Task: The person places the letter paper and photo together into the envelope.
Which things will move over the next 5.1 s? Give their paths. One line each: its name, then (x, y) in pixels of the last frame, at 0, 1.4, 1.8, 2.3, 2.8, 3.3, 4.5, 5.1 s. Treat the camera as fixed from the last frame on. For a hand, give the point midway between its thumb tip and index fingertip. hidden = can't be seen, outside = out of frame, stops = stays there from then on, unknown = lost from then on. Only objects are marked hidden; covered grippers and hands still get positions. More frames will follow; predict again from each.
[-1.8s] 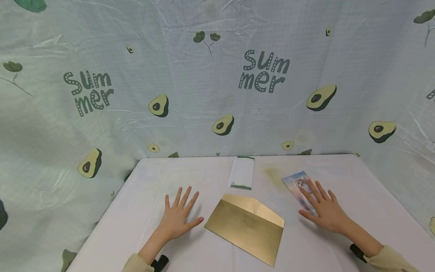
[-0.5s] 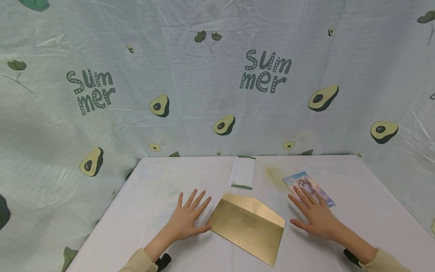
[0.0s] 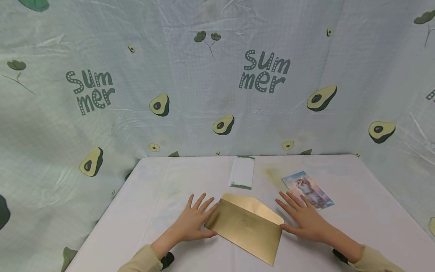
left hand: (215, 218) (226, 220) stops
right hand: (274, 212) (255, 228) (257, 232) (257, 232) (258, 232) (257, 232) (260, 231) (262, 225)

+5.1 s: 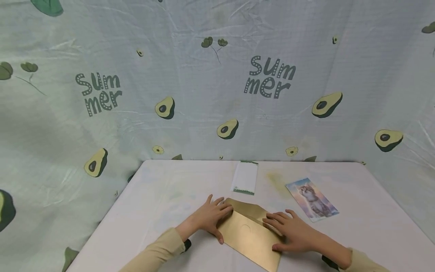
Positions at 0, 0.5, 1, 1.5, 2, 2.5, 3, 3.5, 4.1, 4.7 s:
right hand: (264, 232) (266, 232) (268, 219) (275, 211) (287, 197) (290, 188) (290, 187) (289, 188) (290, 189) (293, 189)

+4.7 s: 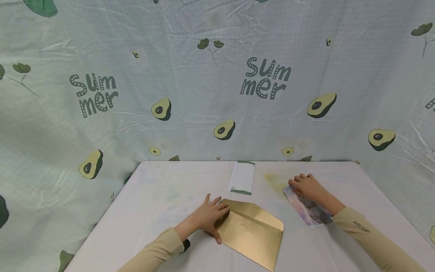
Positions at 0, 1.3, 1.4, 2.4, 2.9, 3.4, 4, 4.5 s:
cat photo: (307, 205) (294, 186) (293, 186) (277, 193) (275, 200) (271, 206) (263, 211) (259, 211)
right hand: (290, 188) (310, 177) (309, 179) (295, 187) (292, 192) (288, 197) (278, 201) (271, 202)

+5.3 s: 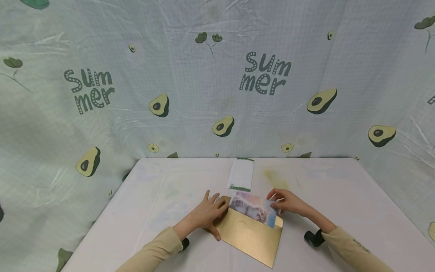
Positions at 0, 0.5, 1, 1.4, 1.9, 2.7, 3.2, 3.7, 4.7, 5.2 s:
right hand: (266, 203) (267, 207) (264, 214) (263, 218) (263, 221) (262, 223) (262, 224) (262, 221) (264, 202) (261, 177)

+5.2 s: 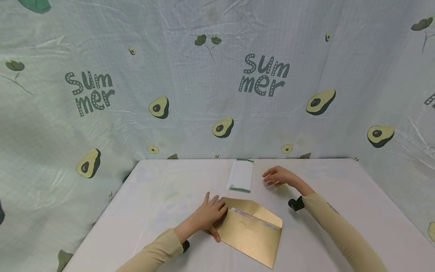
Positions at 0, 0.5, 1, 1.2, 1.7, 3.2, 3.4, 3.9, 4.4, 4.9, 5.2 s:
white letter paper with green borders: (241, 175) (241, 175) (241, 175) (241, 175) (240, 176) (243, 178) (244, 177) (250, 177) (257, 179) (261, 180) (262, 181)
right hand: (261, 178) (250, 162) (249, 161) (247, 161) (243, 163) (251, 164) (254, 163) (263, 163) (271, 169) (278, 171) (282, 176)

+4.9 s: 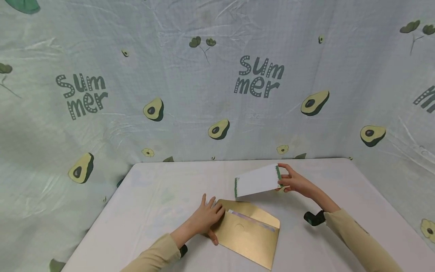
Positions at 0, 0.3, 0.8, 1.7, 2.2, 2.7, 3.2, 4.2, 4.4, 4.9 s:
white letter paper with green borders: (258, 181) (259, 182) (267, 193) (279, 194) (279, 197) (275, 202) (270, 204) (257, 208) (254, 209) (252, 210)
right hand: (275, 172) (278, 176) (285, 182) (295, 187) (298, 187) (292, 192) (286, 193) (275, 196) (272, 197) (269, 201)

